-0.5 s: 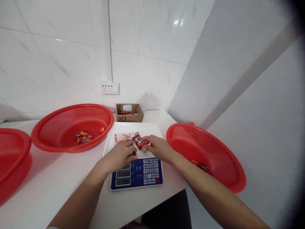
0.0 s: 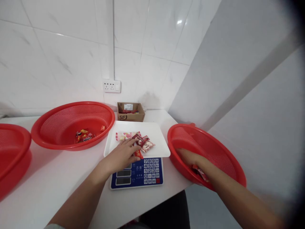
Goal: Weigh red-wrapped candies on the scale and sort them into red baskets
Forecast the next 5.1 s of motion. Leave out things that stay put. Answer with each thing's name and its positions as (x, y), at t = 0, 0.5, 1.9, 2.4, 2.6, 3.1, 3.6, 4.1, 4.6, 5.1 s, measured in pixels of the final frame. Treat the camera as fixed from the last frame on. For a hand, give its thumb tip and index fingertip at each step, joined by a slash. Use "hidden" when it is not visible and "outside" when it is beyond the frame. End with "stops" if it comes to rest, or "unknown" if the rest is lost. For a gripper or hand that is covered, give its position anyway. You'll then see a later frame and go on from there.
dark red candy packet with white label: hidden hidden (131, 149) (131, 149) (131, 149) (131, 151) (127, 146) (125, 144) (161, 172) hidden
right hand: (177, 150)/(174, 152) (180, 144)/(178, 146) (162, 160)/(160, 150) (165, 161)/(163, 151) (165, 161)/(164, 151) (156, 157)/(154, 147) (150, 152)/(147, 143) (164, 165)/(161, 160) (154, 176)/(149, 156) (181, 152)/(187, 138)

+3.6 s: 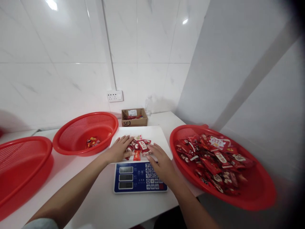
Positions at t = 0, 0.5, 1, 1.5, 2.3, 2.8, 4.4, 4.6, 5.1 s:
red plastic basket: (86, 134) (86, 134) (86, 134) (86, 134) (86, 134) (86, 134) hidden (38, 205) outside
red plastic basket: (20, 170) (20, 170) (20, 170) (20, 170) (20, 170) (20, 170) hidden (32, 139) (83, 132)
dark red candy packet with white label: (129, 151) (127, 149) (155, 175) hidden hidden hidden hidden hidden hidden
left hand: (133, 152)/(133, 138) (128, 150)/(126, 148) (150, 173)/(150, 177) (142, 156)/(141, 145) (140, 155)/(140, 139) (102, 146)/(100, 137) unknown
right hand: (149, 156)/(146, 147) (163, 169)/(158, 163) (148, 179)/(144, 159) (180, 155)/(187, 139) (144, 148)/(142, 142) (169, 176)/(169, 165) (170, 172)/(169, 166) stops

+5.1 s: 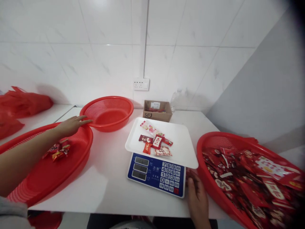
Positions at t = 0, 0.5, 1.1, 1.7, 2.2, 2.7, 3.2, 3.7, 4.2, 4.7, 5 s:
long pink and white candy packet: (152, 129) (152, 129) (153, 131) (133, 109) hidden hidden hidden hidden hidden hidden hidden
dark red candy packet: (146, 139) (146, 139) (146, 139) (146, 139) (151, 139) (149, 131) (122, 116) hidden hidden hidden hidden
red candy packet with white label: (157, 142) (157, 142) (157, 142) (157, 142) (157, 142) (157, 142) (157, 142) (157, 142) (157, 142) (164, 139) (137, 112)
left hand: (78, 125)/(92, 120) (86, 135)/(93, 118) (141, 136)/(153, 129) (131, 112)/(131, 106) (146, 140)/(154, 135) (146, 128)/(149, 125) (124, 113)/(122, 109) (150, 147)/(153, 143) (134, 119)/(133, 116) (160, 142)/(164, 136) (135, 117)/(136, 111)

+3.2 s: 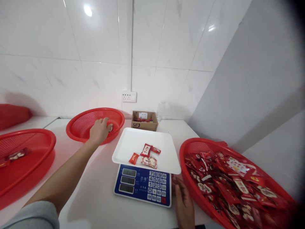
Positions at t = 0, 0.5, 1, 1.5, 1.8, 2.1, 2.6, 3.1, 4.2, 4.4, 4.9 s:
white candy packet with red pattern: (149, 162) (149, 162) (149, 162) (149, 162) (149, 162) (149, 162) (156, 160) hidden hidden hidden hidden
red candy packet with white label: (146, 150) (146, 150) (146, 150) (150, 148) (123, 123) (99, 131) stops
left hand: (112, 124)/(110, 121) (137, 157)/(140, 153) (122, 129)/(121, 127) (147, 152)/(151, 146) (122, 128)/(124, 122) (137, 142)/(138, 136) (160, 163)/(161, 154) (140, 135)/(137, 135) (136, 142)/(136, 140) (136, 145)/(136, 142) (138, 149)/(138, 146)
right hand: (177, 185)/(175, 180) (177, 185)/(176, 179) (177, 185)/(176, 180) (177, 185)/(176, 180) (177, 185)/(175, 179) (177, 185)/(176, 180) (177, 185)/(175, 179) (177, 185)/(175, 180) (217, 182)/(214, 171) (232, 180)/(234, 168) (220, 174)/(215, 163)

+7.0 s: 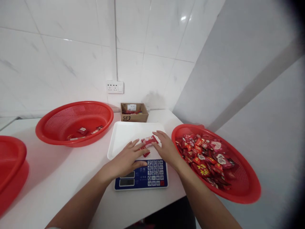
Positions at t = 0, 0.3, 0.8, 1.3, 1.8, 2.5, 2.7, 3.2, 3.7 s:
orange-red candy packet: (146, 153) (144, 153) (141, 152) (138, 151) stops
red candy packet with yellow label: hidden hidden (140, 146) (141, 144) (141, 144) (141, 144) (141, 144) (139, 140) (138, 136)
maroon candy packet: hidden hidden hidden hidden hidden (177, 136) (155, 140) (150, 146) (144, 152)
small red and orange candy: hidden hidden hidden hidden hidden hidden (162, 152) (159, 143) (163, 154)
left hand: (146, 163)/(150, 151) (144, 163)/(146, 151) (140, 157)/(142, 151) (140, 157)/(142, 150) (139, 159)/(141, 149) (140, 159)/(140, 150) (137, 155)/(140, 151) (144, 166)/(149, 152) (135, 146)/(137, 141)
right hand: (153, 142)/(151, 134) (161, 184)/(156, 178) (153, 151)/(150, 142) (167, 145)/(164, 137) (190, 159)/(184, 155) (182, 139)/(181, 139) (160, 144)/(160, 143) (155, 136)/(152, 131) (159, 143)/(157, 138)

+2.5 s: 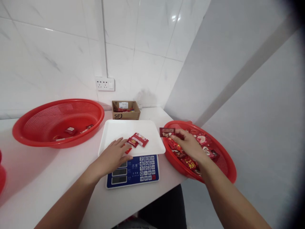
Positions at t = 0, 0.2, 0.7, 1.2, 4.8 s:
red candy packet with yellow label: (133, 142) (133, 142) (131, 138) (130, 134) (129, 133)
maroon candy packet: (167, 132) (147, 137) (141, 143) (137, 149) (137, 149)
small red and orange candy: hidden (153, 148) (150, 140) (154, 150) (164, 177)
left hand: (132, 157)/(132, 148) (129, 153)/(132, 149) (136, 163)/(141, 149) (127, 143)/(129, 139) unknown
right hand: (171, 135)/(170, 135) (151, 140)/(151, 140) (146, 133)/(143, 129) (150, 140)/(148, 136) (164, 165)/(160, 164)

